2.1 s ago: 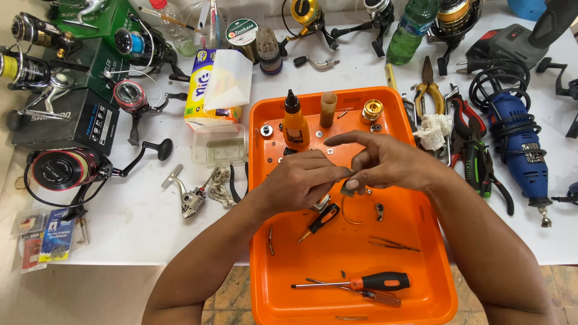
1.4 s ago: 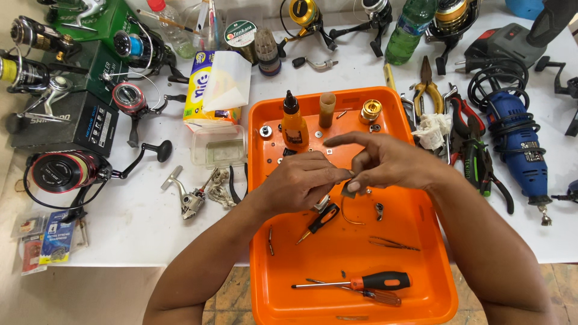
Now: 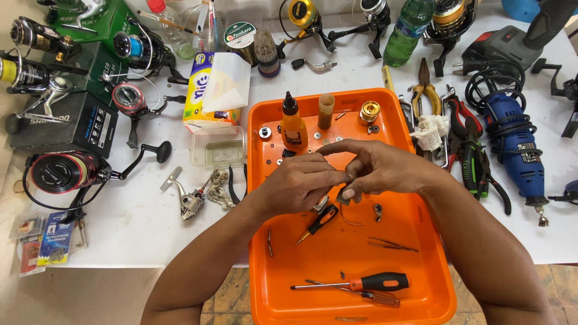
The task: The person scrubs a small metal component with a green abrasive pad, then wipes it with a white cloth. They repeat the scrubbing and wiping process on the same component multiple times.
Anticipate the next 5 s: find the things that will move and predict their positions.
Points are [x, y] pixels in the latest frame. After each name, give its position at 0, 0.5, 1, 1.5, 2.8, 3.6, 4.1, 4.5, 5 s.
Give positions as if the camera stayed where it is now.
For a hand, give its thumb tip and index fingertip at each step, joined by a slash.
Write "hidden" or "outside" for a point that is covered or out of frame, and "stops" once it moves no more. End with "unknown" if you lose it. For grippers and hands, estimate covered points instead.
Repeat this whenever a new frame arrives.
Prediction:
small gray-green abrasive pad: [344, 196] [347, 191] [357, 193] [346, 194] [357, 206] [366, 190] [354, 201] [353, 203] [357, 206]
small thin metal pin: hidden [350, 175] [346, 172] [348, 176] [351, 191] [346, 184] [350, 184] hidden hidden
left hand: [336, 177]/[352, 179] [336, 176]/[352, 179] [334, 172]/[346, 173] [336, 177]/[348, 178] [339, 187]/[351, 195] [336, 184]/[348, 183] [338, 184]/[351, 186] [340, 186]/[354, 190] [339, 185]/[353, 192]
right hand: [344, 198]/[318, 154] [349, 193]/[323, 146] [358, 191]/[331, 148] [346, 191]/[323, 147] [352, 206]/[319, 163] [361, 185]/[356, 177] [349, 199]/[334, 172] [348, 203]/[330, 174] [351, 205]/[331, 176]

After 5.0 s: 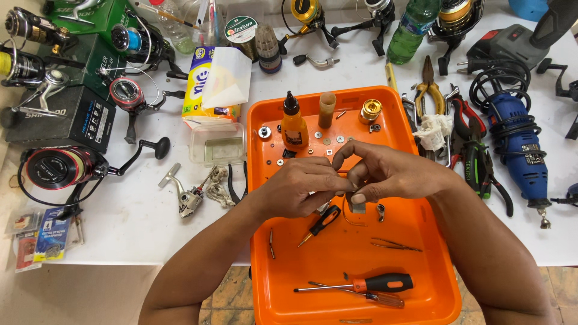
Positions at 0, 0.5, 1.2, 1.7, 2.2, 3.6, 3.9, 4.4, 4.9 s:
small gray-green abrasive pad: [359, 206] [361, 204] [371, 166] [351, 167] [352, 172] [348, 171] [354, 164] [351, 160] [348, 157]
small thin metal pin: hidden hidden [344, 168] [341, 160] [343, 165] [344, 159] [342, 157] [337, 153] [341, 158]
left hand: [341, 185]/[355, 192] [340, 185]/[353, 190] [333, 171]/[343, 169] [335, 166]/[343, 158] [337, 168]/[347, 167] [335, 167]/[345, 159] [334, 164]/[343, 159] [332, 158]/[333, 151] [337, 162]/[342, 156]
right hand: [353, 205]/[333, 175] [353, 204]/[333, 173] [367, 156]/[363, 144] [350, 160]/[348, 151] [349, 167]/[343, 147] [347, 164]/[342, 152] [351, 154]/[351, 144] [350, 154]/[354, 140] [343, 153]/[344, 155]

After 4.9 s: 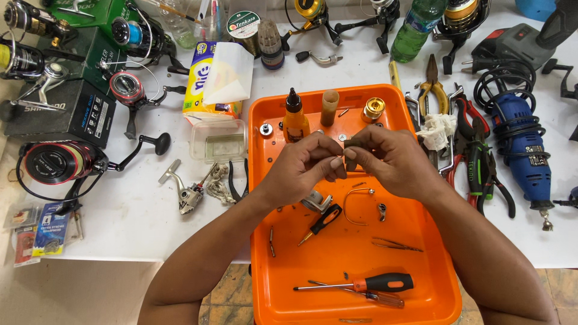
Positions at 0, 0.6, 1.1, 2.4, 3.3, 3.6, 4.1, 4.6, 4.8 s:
small gray-green abrasive pad: [350, 155] [355, 164] [354, 167] [353, 166] [350, 168] [350, 173] [359, 154] [349, 166] [351, 168]
right hand: [345, 151]/[347, 154] [351, 151]/[352, 156] [346, 157]/[350, 159] [356, 155]/[349, 159] [346, 157]/[344, 158] [347, 165]/[344, 166] [357, 146]/[357, 139] [347, 157]/[347, 157] [345, 160]/[346, 160]

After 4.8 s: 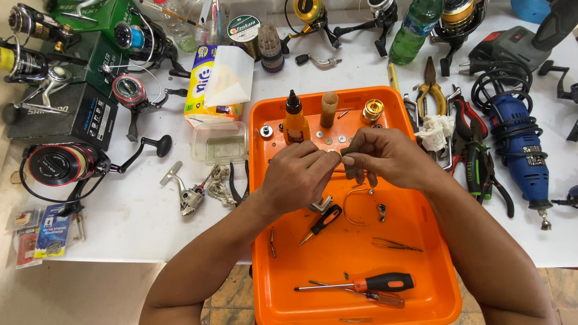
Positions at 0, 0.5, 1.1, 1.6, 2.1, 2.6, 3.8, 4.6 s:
small gray-green abrasive pad: [350, 170] [355, 176] [361, 183] [353, 182] [354, 183] [356, 180] [362, 196] [366, 177]
small thin metal pin: [342, 159] [344, 163] [349, 169] [348, 170] [350, 171] [349, 170] hidden [343, 168]
left hand: [333, 162]/[339, 157] [333, 161]/[341, 158] [337, 170]/[343, 168] [334, 170]/[346, 168] [335, 171]/[346, 169] [335, 171]/[341, 170] [352, 189]/[343, 186] [338, 166]/[341, 166]
right hand: [345, 161]/[346, 161] [348, 167]/[347, 165] [354, 172]/[351, 177] [347, 179]/[350, 176] [348, 181]/[351, 177] [350, 175]/[351, 179] [354, 192]/[361, 196] [362, 167]/[351, 160]

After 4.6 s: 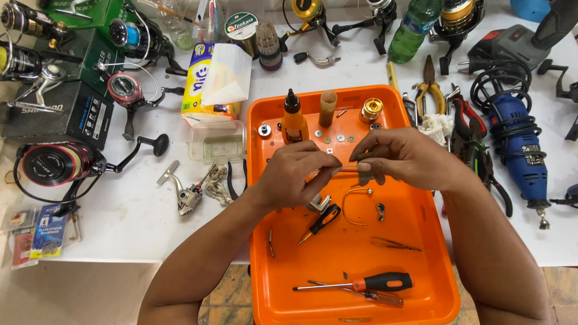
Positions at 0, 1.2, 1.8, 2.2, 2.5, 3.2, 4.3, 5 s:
small gray-green abrasive pad: [365, 176] [345, 172] [344, 167] [348, 171] [349, 174] [343, 165] [349, 165] [351, 181]
small thin metal pin: [342, 168] [338, 163] [336, 160] [339, 162] [341, 164] [340, 160] [336, 157] [339, 171]
left hand: [337, 166]/[340, 166] [335, 159]/[333, 166] [331, 159]/[331, 176] [335, 163]/[335, 170] [336, 167]/[334, 172] [332, 159]/[332, 175] [333, 159]/[334, 172] [333, 165]/[331, 180]
right hand: [362, 166]/[350, 159] [342, 166]/[340, 158] [343, 163]/[343, 153] [345, 163]/[347, 159] [345, 168]/[345, 165] [345, 161]/[344, 155] [348, 157]/[343, 153] [348, 173]/[341, 172]

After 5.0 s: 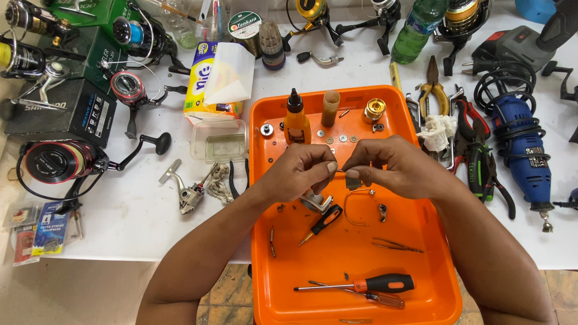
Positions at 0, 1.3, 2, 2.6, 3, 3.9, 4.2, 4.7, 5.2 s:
small gray-green abrasive pad: [353, 181] [346, 175] [347, 164] [365, 158] [350, 163] [347, 173] stops
small thin metal pin: [340, 171] [343, 156] [336, 144] [292, 133] hidden hidden hidden hidden hidden
left hand: [335, 165]/[333, 180] [337, 160]/[338, 153] [332, 150]/[330, 146] [286, 131]/[281, 131] [212, 141]/[224, 141] [230, 147]/[229, 147] [223, 136]/[226, 134] [230, 149]/[226, 149] [223, 143]/[229, 138]
right hand: [350, 173]/[343, 172] [342, 166]/[339, 163] [347, 157]/[346, 141] [365, 150]/[364, 150] [348, 157]/[348, 158] [343, 169]/[342, 168] stops

